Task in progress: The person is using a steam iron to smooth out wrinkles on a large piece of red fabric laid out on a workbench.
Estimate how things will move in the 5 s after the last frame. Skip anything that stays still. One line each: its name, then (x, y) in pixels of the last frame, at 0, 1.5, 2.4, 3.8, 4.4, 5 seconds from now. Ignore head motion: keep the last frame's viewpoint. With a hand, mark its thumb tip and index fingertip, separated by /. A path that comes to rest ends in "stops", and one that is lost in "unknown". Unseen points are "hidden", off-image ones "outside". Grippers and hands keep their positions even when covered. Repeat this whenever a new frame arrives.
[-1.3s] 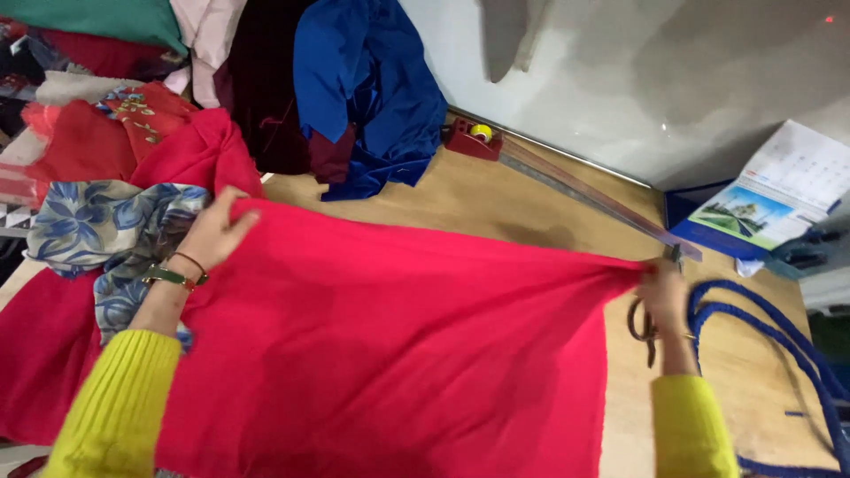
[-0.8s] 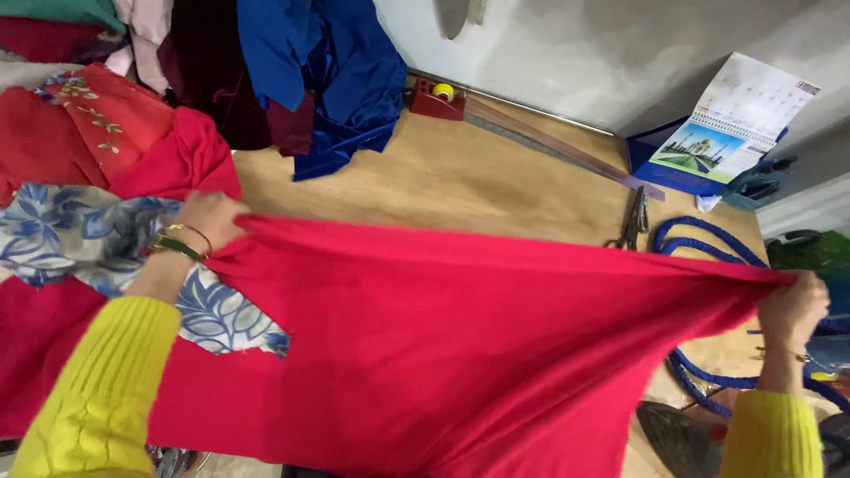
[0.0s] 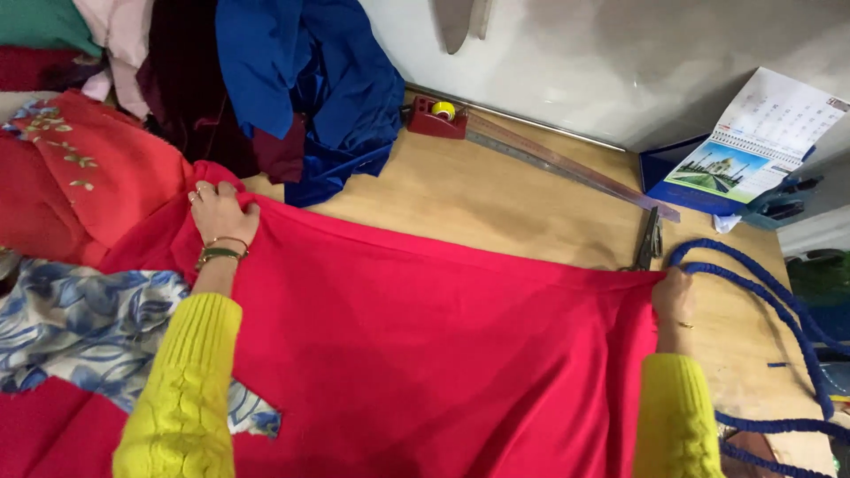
large red fabric: (425, 358) (355, 335) stops
steam iron with blue hose: hidden hidden outside (454, 310) (386, 296) (403, 276)
left hand: (251, 208)/(231, 193) (403, 301)/(392, 270) (408, 295)/(400, 261) (299, 260)/(285, 231) (297, 252)/(283, 227) (295, 252)/(279, 225)
right hand: (674, 283)/(667, 277) (506, 314)/(519, 290) (663, 399)/(714, 383) (452, 305)/(454, 264) (346, 276)/(377, 257) (405, 341)/(405, 329)

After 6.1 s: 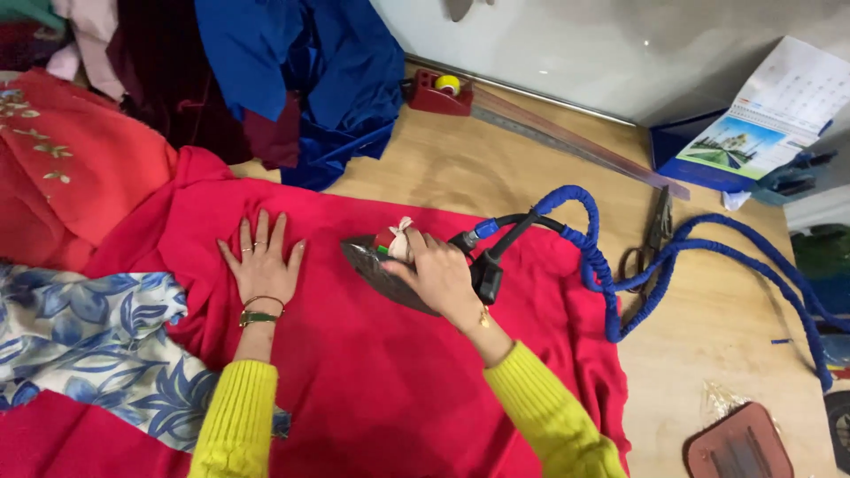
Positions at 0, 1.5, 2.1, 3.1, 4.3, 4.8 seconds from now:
steam iron with blue hose: (416, 272) (490, 283) (519, 267) (404, 274) (395, 365) (424, 247)
left hand: (303, 243)/(283, 215) (304, 240)/(283, 212) (304, 240)/(283, 212) (258, 242)/(240, 212) (283, 353)/(249, 325) (350, 349)/(326, 314)
right hand: (390, 269)/(410, 233) (463, 279)/(490, 252) (494, 269)/(522, 243) (367, 261)/(400, 236) (361, 383)/(392, 345) (394, 233)/(423, 201)

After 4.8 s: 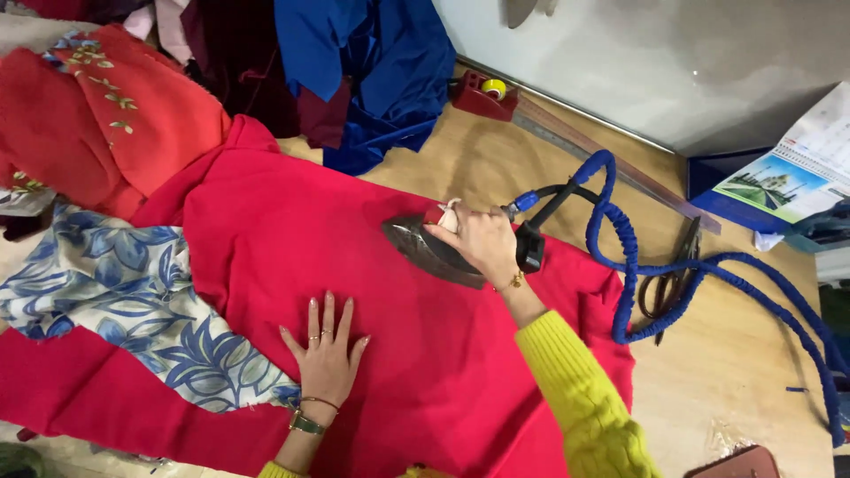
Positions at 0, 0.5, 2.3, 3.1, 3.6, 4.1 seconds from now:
large red fabric: (365, 305) (365, 305) (365, 305) (365, 305) (379, 347) (360, 392)
steam iron with blue hose: (458, 247) (471, 339) hidden hidden outside outside
blue and white floral cloth: (126, 292) (126, 292) (155, 317) (7, 179) (51, 129) (51, 129)
left hand: (368, 338)/(350, 300) (363, 328)/(343, 293) (191, 320)/(129, 306) outside (279, 228)/(290, 176) (191, 258)/(198, 236)
right hand: (428, 230)/(459, 202) (425, 346)/(456, 313) unknown

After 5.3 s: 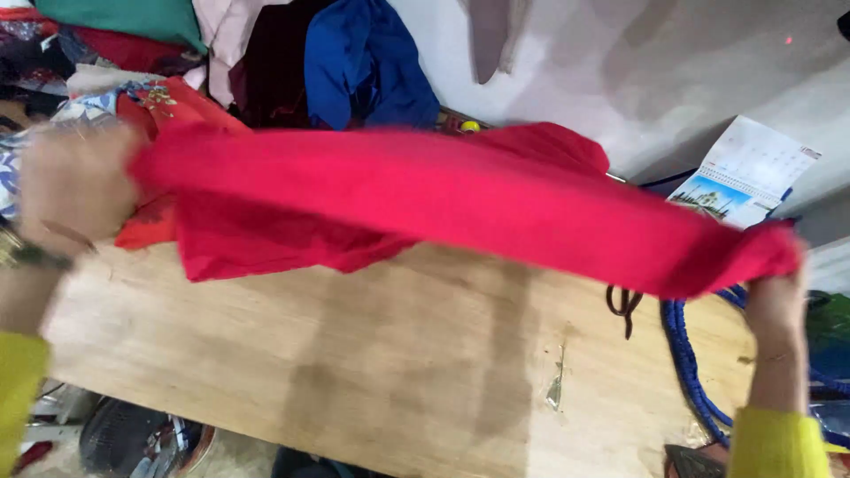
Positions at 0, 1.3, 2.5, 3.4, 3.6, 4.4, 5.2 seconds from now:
large red fabric: (425, 199) (406, 272) (384, 293) (400, 294) stops
steam iron with blue hose: (704, 463) (704, 463) (704, 463) (704, 463) (704, 463) (704, 463) outside
left hand: (121, 169)/(120, 161) (197, 375)/(220, 376) (190, 333)/(146, 302) (366, 367)/(367, 325) (366, 367)/(367, 325) (414, 383)/(414, 341) (489, 451)/(504, 405)
right hand: (756, 272)/(749, 251) (613, 377)/(612, 387) (596, 415)/(611, 407) (582, 428)/(592, 405) (569, 417)/(587, 395) outside outside

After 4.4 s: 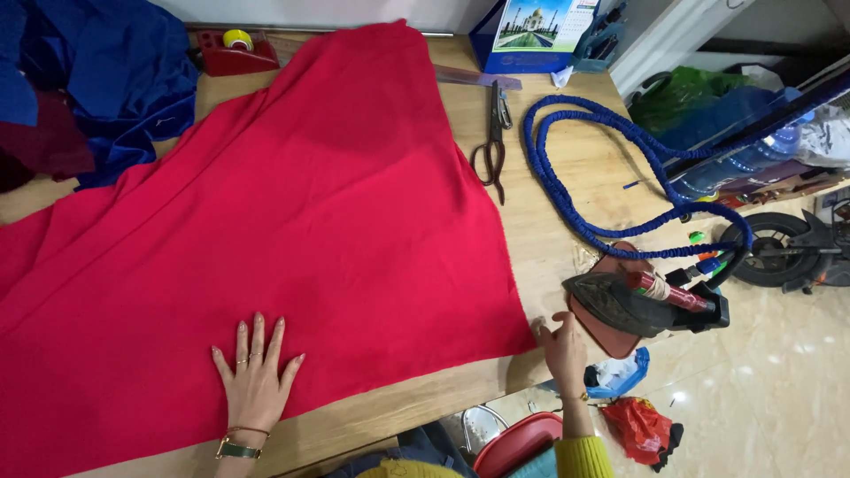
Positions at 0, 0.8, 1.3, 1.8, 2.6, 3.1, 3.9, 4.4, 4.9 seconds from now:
steam iron with blue hose: (641, 303) (641, 301) (642, 301) (582, 298) (471, 286) (501, 278) (488, 287) (485, 246) (482, 286)
left hand: (302, 359)/(280, 320) (408, 374)/(401, 329) (482, 398)/(488, 360) (475, 399)/(479, 361) (463, 405)/(472, 368) (459, 406)/(470, 371) (459, 408)/(468, 378) stops
right hand: (540, 325)/(555, 322) (631, 301)/(672, 278) (638, 293)/(651, 268) (568, 283)/(575, 262) (452, 260)/(471, 253) (495, 237)/(516, 242) (468, 276)/(487, 261) (461, 236)/(482, 219) (461, 295)/(475, 271)

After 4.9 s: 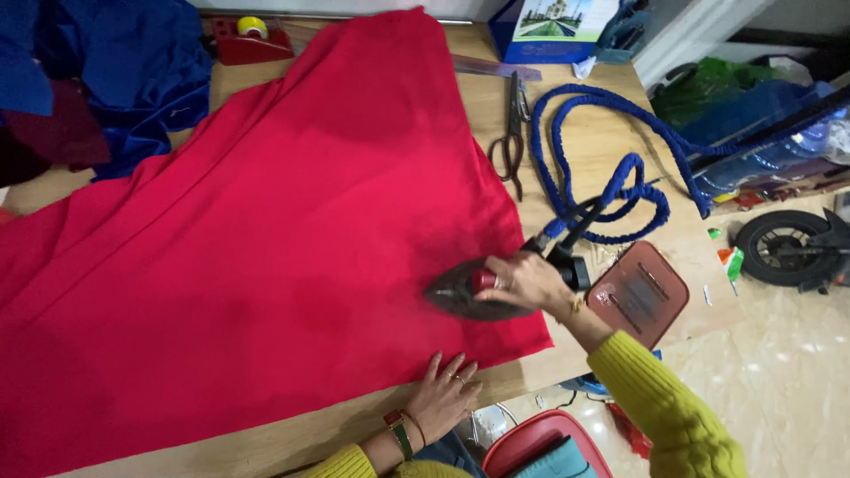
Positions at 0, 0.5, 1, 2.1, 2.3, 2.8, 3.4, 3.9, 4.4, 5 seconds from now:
steam iron with blue hose: (498, 288) (404, 269) (379, 239) (404, 246) (417, 307) (380, 366) (363, 324) (336, 372) (235, 390) (391, 366)
left hand: (469, 415)/(480, 383) (474, 421)/(480, 389) (472, 426)/(480, 402) (430, 438)/(437, 404) (379, 412)/(387, 400) (339, 260)/(344, 232) (244, 305)/(235, 273) (86, 407)/(53, 374) (88, 406)/(58, 373) (92, 403)/(56, 369)
right hand: (478, 298)/(492, 273) (363, 264)/(388, 241) (338, 232)/(358, 203) (370, 236)/(389, 207) (394, 309)/(405, 275) (342, 399)/(355, 356) (325, 334)/(346, 303) (298, 390)/(319, 351) (168, 417)/(202, 379) (364, 387)/(370, 346)

